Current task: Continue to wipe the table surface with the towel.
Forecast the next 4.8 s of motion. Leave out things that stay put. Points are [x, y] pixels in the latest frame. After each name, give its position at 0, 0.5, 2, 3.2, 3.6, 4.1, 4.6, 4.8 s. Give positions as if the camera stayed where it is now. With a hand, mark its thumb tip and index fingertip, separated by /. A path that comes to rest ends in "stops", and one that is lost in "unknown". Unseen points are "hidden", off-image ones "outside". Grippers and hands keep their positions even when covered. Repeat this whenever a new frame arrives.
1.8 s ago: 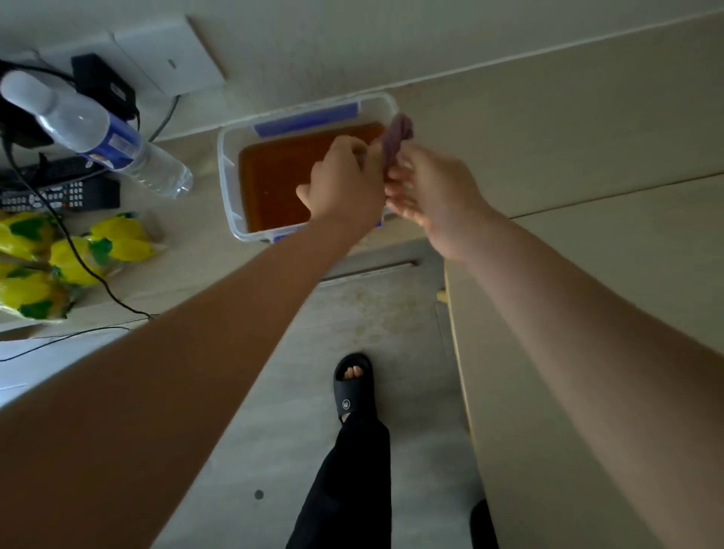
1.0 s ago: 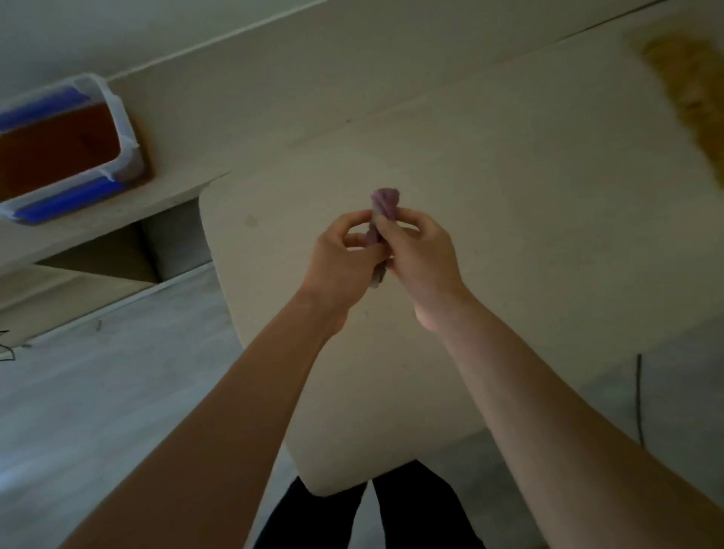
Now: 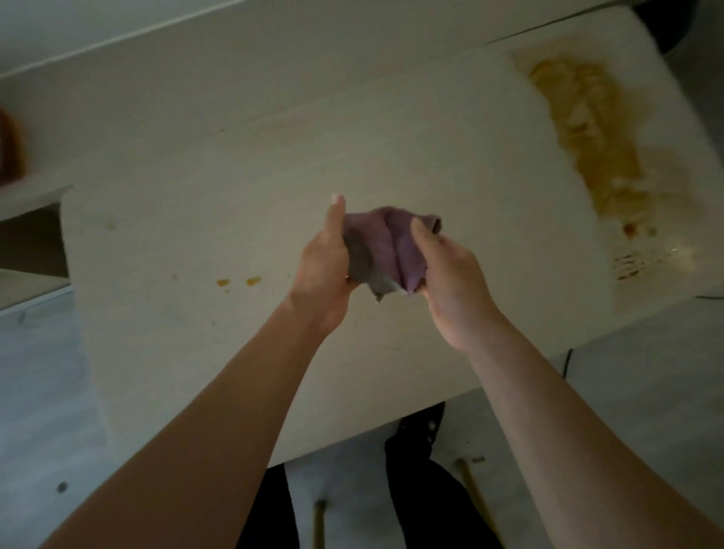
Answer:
purple towel: [388, 249] [445, 258] [493, 267] [511, 318] [507, 307] [538, 310] [520, 314] [533, 285]
left hand: [345, 212]/[378, 235] [422, 235]/[448, 245] [467, 267]/[470, 259] [510, 285]/[521, 294] [502, 283]/[500, 276] [520, 298]/[514, 297] [474, 308]/[470, 289] [477, 310]/[475, 291]
right hand: [416, 228]/[398, 245] [469, 233]/[455, 239] [527, 232]/[515, 248] [503, 325]/[488, 316] [522, 309]/[508, 310] [548, 294]/[565, 319] [512, 324]/[513, 287] [524, 292]/[538, 248]

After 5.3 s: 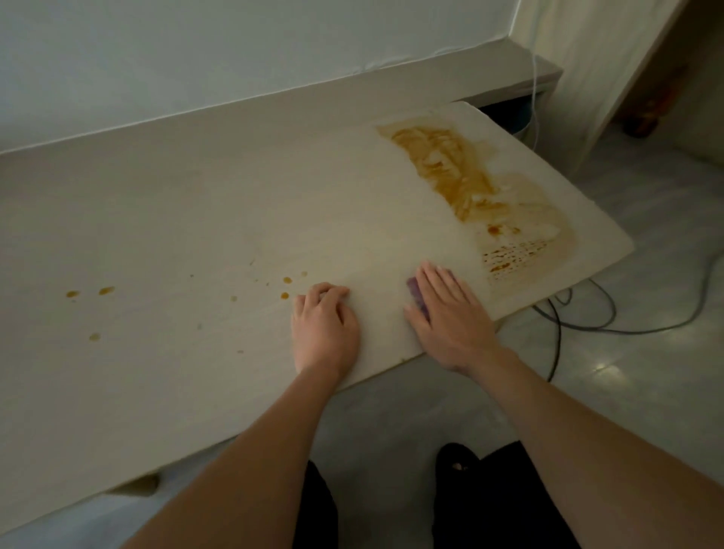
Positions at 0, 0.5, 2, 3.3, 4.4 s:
purple towel: [420, 298] [444, 260] [485, 261] [437, 197] [425, 215]
left hand: [338, 306]/[344, 290] [387, 256]/[379, 236] stops
right hand: [410, 301]/[422, 266] [428, 262]/[450, 233] [469, 262]/[490, 238] [421, 197]/[440, 184] [416, 220]/[425, 200]

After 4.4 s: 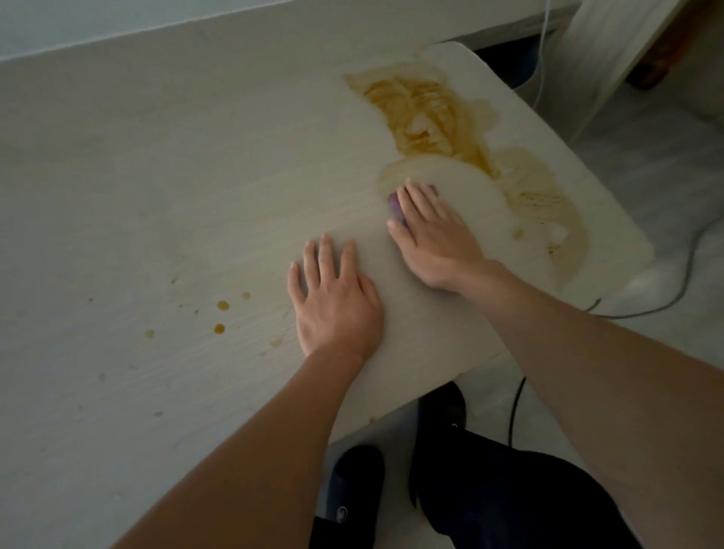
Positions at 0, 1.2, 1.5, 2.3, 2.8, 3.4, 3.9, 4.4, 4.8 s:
purple towel: [404, 209] [421, 178] [417, 141] [414, 134] [379, 165] [363, 117] [399, 121] [340, 123] [386, 154]
left hand: [358, 271]/[343, 237] [318, 203]/[307, 177] [318, 204]/[306, 177] [318, 203]/[306, 176] [317, 202]/[301, 176] [317, 203]/[302, 176] [315, 201]/[290, 175] [317, 205]/[294, 178] [316, 199]/[297, 191]
right hand: [392, 218]/[404, 187] [408, 180]/[426, 155] [402, 141]/[426, 123] [396, 136]/[424, 117] [370, 172]/[379, 143] [350, 120]/[370, 99] [389, 124]/[407, 103] [333, 128]/[347, 107] [373, 157]/[394, 136]

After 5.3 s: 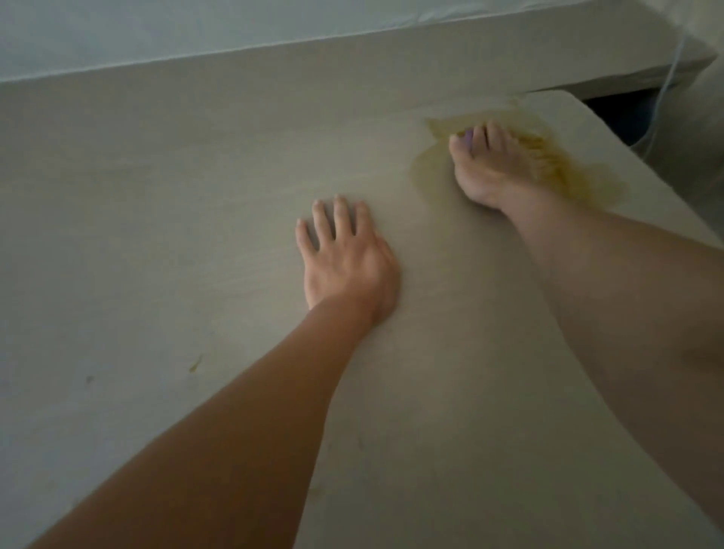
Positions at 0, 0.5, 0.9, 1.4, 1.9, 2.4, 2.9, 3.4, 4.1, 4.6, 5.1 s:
purple towel: [471, 141] [462, 174] [453, 123] [394, 170] [482, 283] [539, 393] [515, 344] [577, 448] [686, 431] [601, 441] [660, 436]
left hand: [373, 233]/[355, 199] [374, 234]/[356, 201] [372, 234]/[357, 199] [374, 234]/[356, 202] [376, 274]/[363, 240] [438, 399]/[406, 339] stops
right hand: [455, 138]/[477, 132] [450, 176]/[463, 162] [443, 120]/[459, 128] [386, 178]/[397, 148] [470, 295]/[491, 254] [528, 411]/[550, 348] [499, 360]/[518, 307] [672, 415]/[654, 378] [712, 416]/[707, 422] outside/[687, 403] [585, 453]/[610, 386]

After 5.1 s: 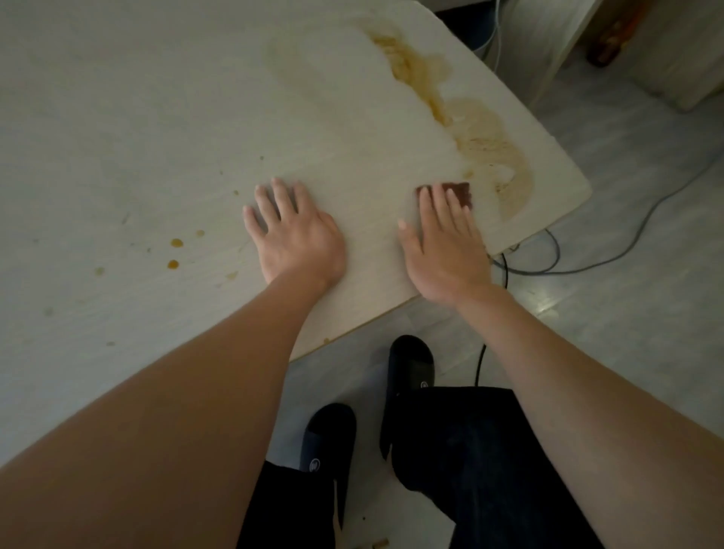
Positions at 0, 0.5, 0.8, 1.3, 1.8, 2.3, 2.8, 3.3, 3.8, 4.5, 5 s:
purple towel: [449, 201] [435, 167] [487, 188] [451, 147] [532, 162] [392, 122] [468, 150] [397, 105] [383, 118] [498, 112] [351, 77]
left hand: [314, 212]/[291, 184] [315, 215]/[291, 186] [314, 212]/[290, 185] [315, 213]/[291, 185] [317, 212]/[290, 184] [316, 212]/[292, 183] [317, 210]/[291, 181] [317, 211]/[291, 181] [316, 211]/[290, 182] [292, 155]/[269, 131] [292, 153]/[266, 127]
right hand: [405, 219]/[428, 187] [382, 175]/[413, 152] [439, 197]/[464, 173] [401, 151]/[429, 132] [481, 158]/[509, 146] [350, 136]/[370, 115] [428, 154]/[441, 136] [360, 121]/[375, 97] [357, 138]/[361, 111] [457, 117]/[477, 101] [313, 88]/[331, 72]

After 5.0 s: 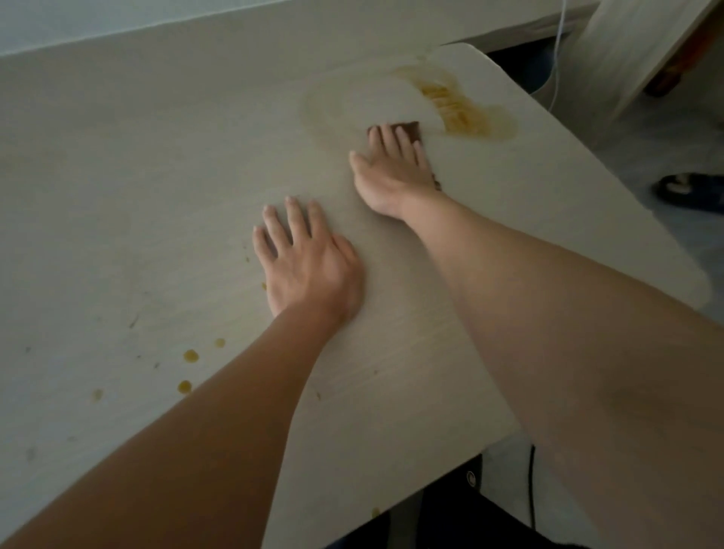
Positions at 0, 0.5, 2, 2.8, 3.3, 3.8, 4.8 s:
purple towel: [402, 137] [416, 160] [378, 148] [368, 117] [473, 143] [395, 95] [490, 97]
right hand: [357, 151]/[377, 129] [383, 188]/[388, 155] [340, 176]/[350, 144] [330, 137]/[341, 113] [431, 155]/[446, 132] [354, 107]/[373, 90] [443, 99]/[471, 88]

